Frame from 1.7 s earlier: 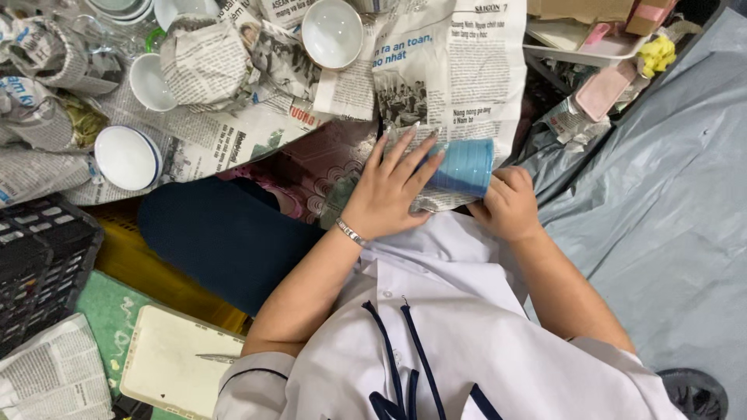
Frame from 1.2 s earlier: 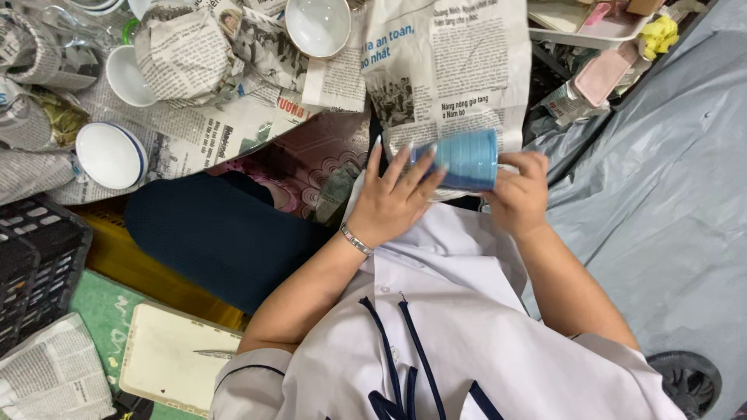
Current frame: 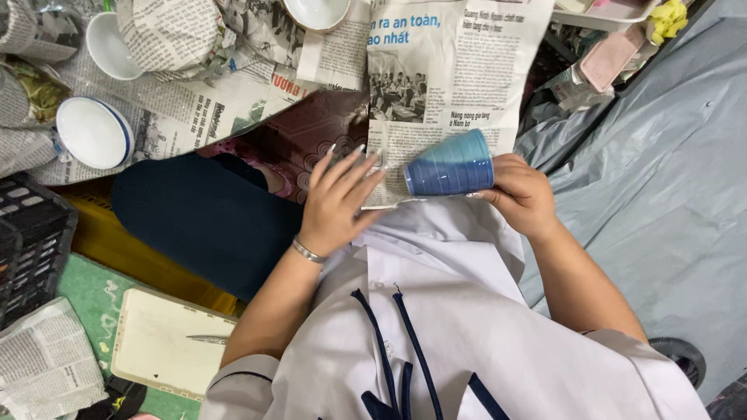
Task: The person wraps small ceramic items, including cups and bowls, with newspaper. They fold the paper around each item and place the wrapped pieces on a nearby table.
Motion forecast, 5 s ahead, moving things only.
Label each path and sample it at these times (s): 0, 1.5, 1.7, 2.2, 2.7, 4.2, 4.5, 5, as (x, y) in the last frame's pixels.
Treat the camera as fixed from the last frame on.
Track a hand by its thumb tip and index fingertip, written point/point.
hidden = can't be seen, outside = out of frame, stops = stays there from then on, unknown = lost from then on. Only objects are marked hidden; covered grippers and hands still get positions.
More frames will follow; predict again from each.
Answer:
blue two-tone ceramic cup: (449, 166) (463, 156) (473, 155) (486, 150) (475, 153) hidden hidden hidden
newspaper sheet with blue headline: (449, 82) (439, 84) (440, 91) (447, 104) (447, 117) (452, 114) (460, 121) (480, 162)
left hand: (386, 209)/(384, 171) (432, 185)/(427, 138) (470, 233)/(470, 170) (467, 204)/(472, 165) (456, 188)/(437, 139) (463, 162)/(469, 131) (475, 173)/(471, 124) (477, 213)/(458, 161)
right hand: (474, 196)/(475, 182) (495, 166)/(497, 158) (501, 157)/(499, 156) (484, 222)/(477, 160) (487, 205)/(486, 140) (492, 176)/(486, 137) (493, 177)/(494, 118) (496, 210)/(476, 154)

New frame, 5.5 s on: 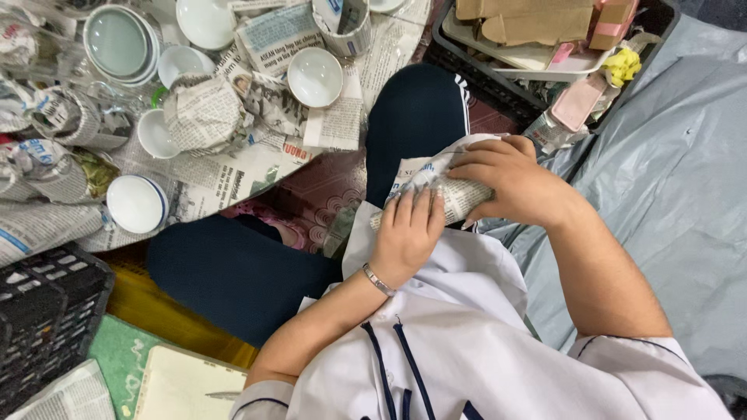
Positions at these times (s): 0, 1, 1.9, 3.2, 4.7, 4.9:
newspaper sheet with blue headline: (444, 183) (434, 155) (446, 163) (367, 224) (323, 218) (325, 199)
left hand: (433, 215)/(437, 192) (430, 202)/(412, 148) (414, 170)/(418, 141) (342, 204)/(332, 196) (360, 247)/(347, 208) (353, 224)/(334, 192)
right hand: (475, 225)/(450, 175) (446, 189)/(433, 139) (455, 192)/(444, 124) (352, 209)/(349, 168) (330, 250)/(324, 226) (315, 240)/(318, 211)

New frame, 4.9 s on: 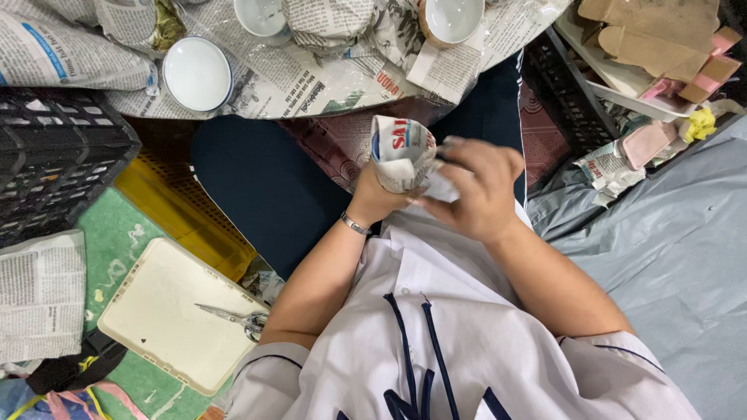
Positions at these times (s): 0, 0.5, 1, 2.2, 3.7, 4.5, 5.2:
blue two-tone ceramic cup: hidden hidden (402, 153) hidden hidden (417, 201) (425, 231)
newspaper sheet with blue headline: (403, 155) (409, 156) (401, 143) (403, 155) (402, 172) (423, 194) (431, 230)
left hand: (424, 193)/(414, 151) (423, 183)/(401, 148) (411, 173)/(379, 137) (408, 169)/(389, 146) (421, 194)/(403, 157) (425, 230)/(430, 169) (430, 259)/(449, 218)
right hand: (411, 194)/(439, 166) (409, 181)/(417, 173) (387, 223)/(377, 207) (390, 168)/(400, 168) (398, 207)/(418, 199) (436, 173)/(436, 132) (435, 210)/(409, 203)

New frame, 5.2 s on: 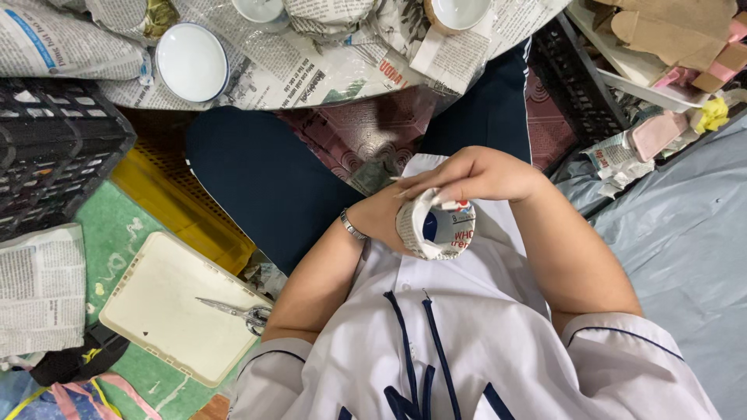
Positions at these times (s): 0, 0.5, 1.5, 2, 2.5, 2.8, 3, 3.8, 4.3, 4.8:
blue two-tone ceramic cup: (430, 225) (430, 207) hidden hidden hidden hidden hidden hidden hidden hidden
newspaper sheet with blue headline: (435, 224) (431, 209) (411, 145) (409, 151) (412, 148) (415, 157) (412, 161) (422, 175) (417, 159) (417, 168)
left hand: (434, 253)/(454, 211) (430, 234)/(445, 188) (413, 166)/(395, 135) (422, 177)/(398, 142) (424, 177)/(399, 137) (421, 183)/(409, 139) (425, 181)/(412, 140) (427, 198)/(419, 147) (430, 191)/(414, 145) (427, 191)/(418, 146)
right hand: (440, 204)/(413, 196) (435, 189)/(404, 173) (401, 172)/(410, 148) (413, 149)/(424, 166) (412, 166)/(419, 166) (426, 180)/(438, 168) (406, 184)/(419, 170) (417, 158)/(439, 152) (415, 183)/(431, 176) (411, 208)/(419, 181)

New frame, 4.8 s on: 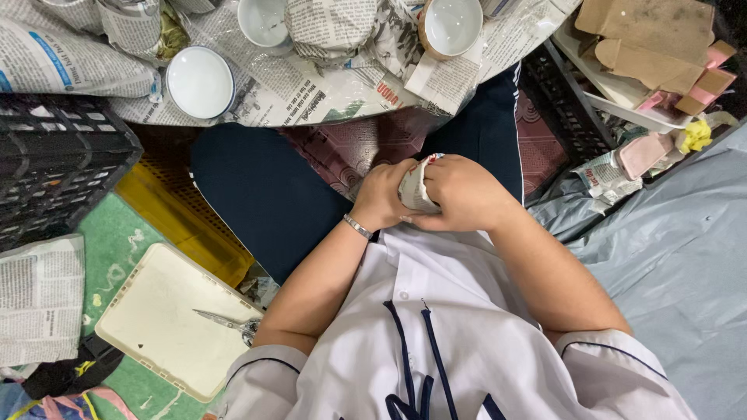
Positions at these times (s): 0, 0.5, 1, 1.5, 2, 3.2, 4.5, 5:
newspaper sheet with blue headline: (418, 184) (421, 171) (408, 172) (462, 213) (475, 215) (492, 205) (470, 222) (481, 222)
left hand: (427, 207)/(418, 165) (425, 200)/(411, 154) (448, 200)/(454, 184) (471, 294)/(497, 296) (465, 233)/(474, 195) (510, 239)/(493, 171) (486, 246)/(485, 198) (481, 223)/(480, 203)
right hand: (412, 222)/(420, 197) (424, 202)/(440, 162) (453, 240)/(452, 171) (454, 251)/(463, 202) (456, 253)/(468, 207) (456, 233)/(478, 202) (446, 246)/(478, 197) (481, 214)/(482, 197)

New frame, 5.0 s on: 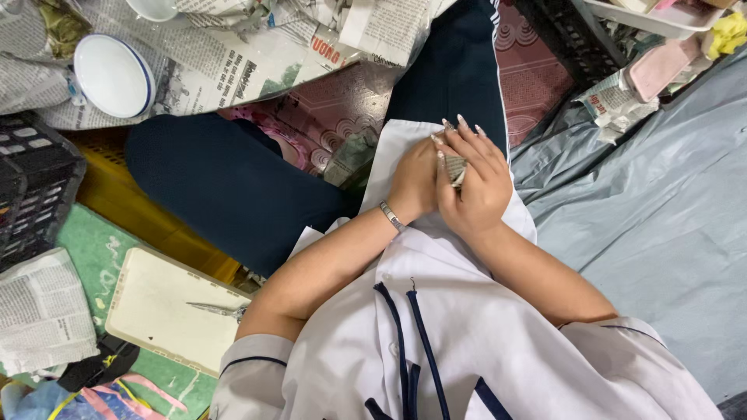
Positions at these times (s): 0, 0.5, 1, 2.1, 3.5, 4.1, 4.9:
newspaper sheet with blue headline: (453, 169) (458, 167) (454, 168) (438, 179) (446, 185) (315, 146) (44, 106)
left hand: (459, 168)/(455, 147) (478, 182)/(467, 141) (467, 187)/(465, 129) (455, 176)/(461, 144) (380, 134)/(408, 120) (289, 175)/(266, 108) (95, 113)/outside
right hand: (445, 160)/(441, 141) (462, 161)/(469, 117) (474, 154)/(459, 121) (418, 192)/(404, 165) (428, 188)/(430, 175) (362, 124)/(363, 95) (269, 163)/(242, 135)

